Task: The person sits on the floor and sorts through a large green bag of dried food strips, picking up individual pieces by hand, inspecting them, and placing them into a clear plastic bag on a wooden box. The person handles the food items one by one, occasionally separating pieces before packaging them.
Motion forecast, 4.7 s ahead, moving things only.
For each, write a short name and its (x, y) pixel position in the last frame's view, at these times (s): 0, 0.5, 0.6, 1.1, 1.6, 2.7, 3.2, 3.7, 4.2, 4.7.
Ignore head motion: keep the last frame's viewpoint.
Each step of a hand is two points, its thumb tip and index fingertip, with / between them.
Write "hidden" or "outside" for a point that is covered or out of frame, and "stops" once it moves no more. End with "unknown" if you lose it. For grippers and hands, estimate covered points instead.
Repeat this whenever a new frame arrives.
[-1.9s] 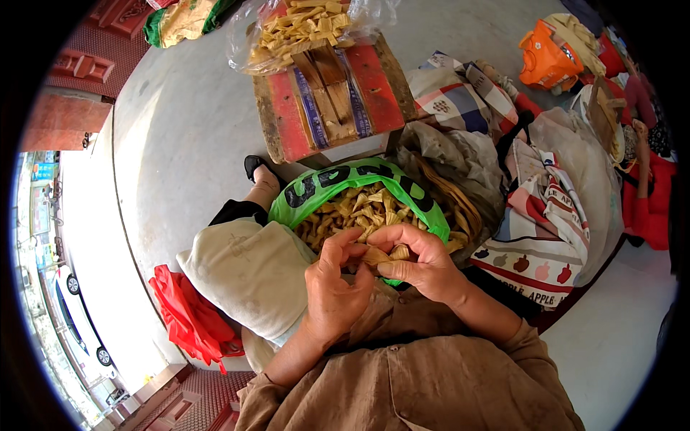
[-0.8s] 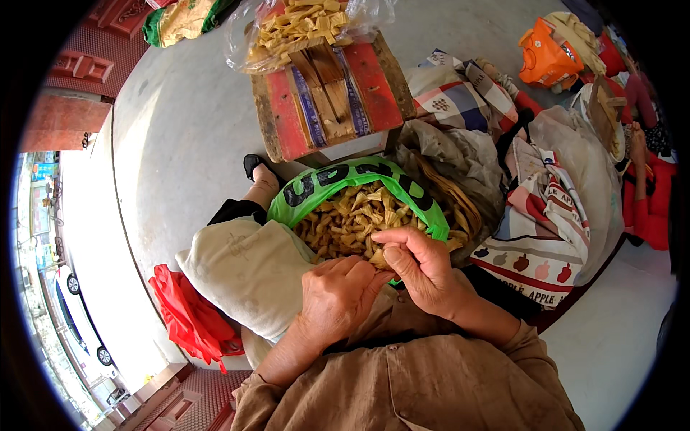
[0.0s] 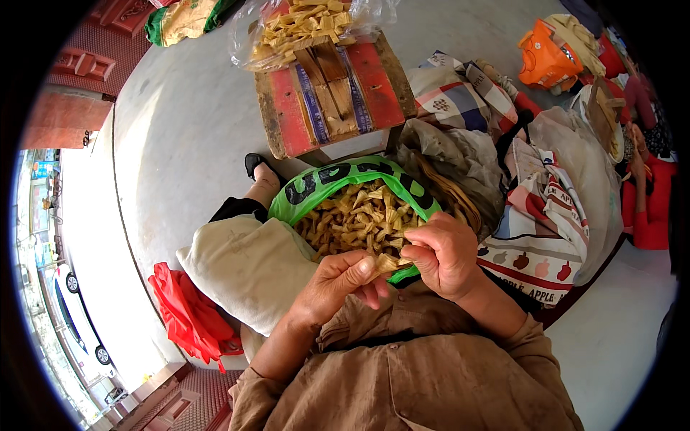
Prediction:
short yellow dried tofu strip: (388, 263) (381, 312) (383, 320) (383, 312) (384, 305) hidden (381, 279) (369, 269) (384, 334) (375, 244)
left hand: (363, 255)/(381, 274) (356, 302)/(352, 333) (323, 306)/(322, 335) (394, 292)/(388, 262) (367, 308)/(368, 297) (387, 321)/(388, 298) (355, 284)/(360, 278) (358, 264)/(372, 271) (363, 345)/(360, 335) (353, 257)/(351, 245)
right hand: (394, 250)/(408, 230) (404, 307)/(422, 301) (421, 312)/(440, 311) (418, 282)/(422, 279) (392, 316)/(397, 297) (387, 315)/(402, 301) (401, 273)/(407, 292) (375, 281)/(369, 260) (408, 328)/(417, 320) (395, 249)/(400, 239)

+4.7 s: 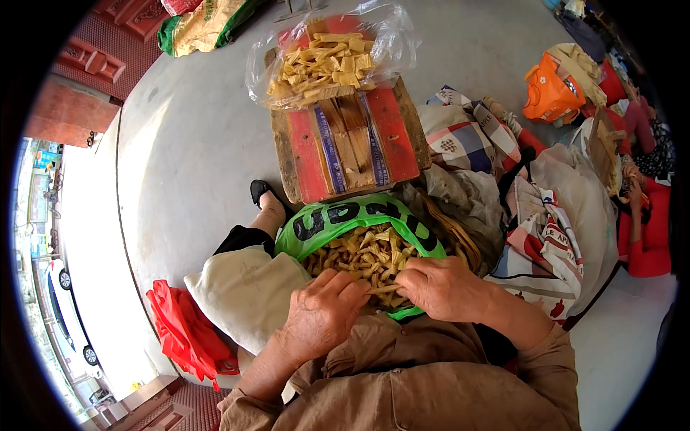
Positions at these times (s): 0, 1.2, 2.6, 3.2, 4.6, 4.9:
short yellow dried tofu strip: (384, 289) (403, 264) (381, 312) (379, 319) (385, 366) (381, 320)
left hand: (363, 300)/(362, 290) (327, 267)/(360, 261) (374, 322)/(368, 317) (373, 331)/(370, 313) (370, 371)/(379, 356) (354, 312)/(373, 317)
right hand: (402, 293)/(408, 285) (406, 254)/(391, 257) (380, 320)/(400, 324) (380, 332)/(397, 328) (388, 376)/(405, 373) (400, 316)/(419, 335)

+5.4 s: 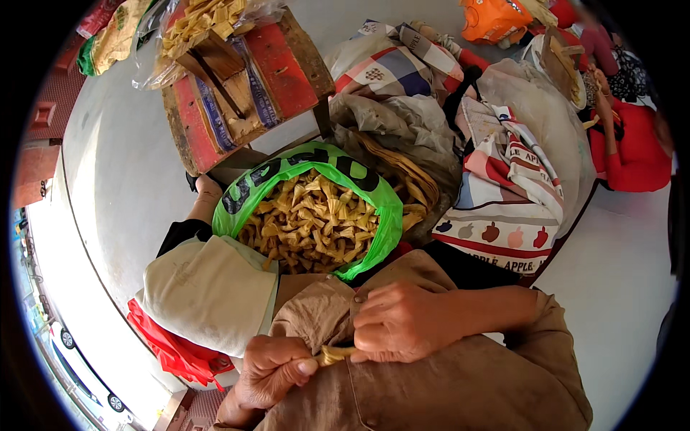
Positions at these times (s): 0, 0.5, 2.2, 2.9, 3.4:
long yellow dried tofu strip: hidden (399, 165) (362, 195) (359, 249) (326, 270)
left hand: (312, 360)/(312, 373) (294, 259)/(285, 238) (223, 316)/(219, 307) (305, 309)/(304, 304) (283, 367)/(297, 354)
right hand: (357, 358)/(376, 342) (403, 204)/(402, 204) (505, 91)/(503, 97) (368, 252)/(332, 223) (352, 235)/(332, 211)

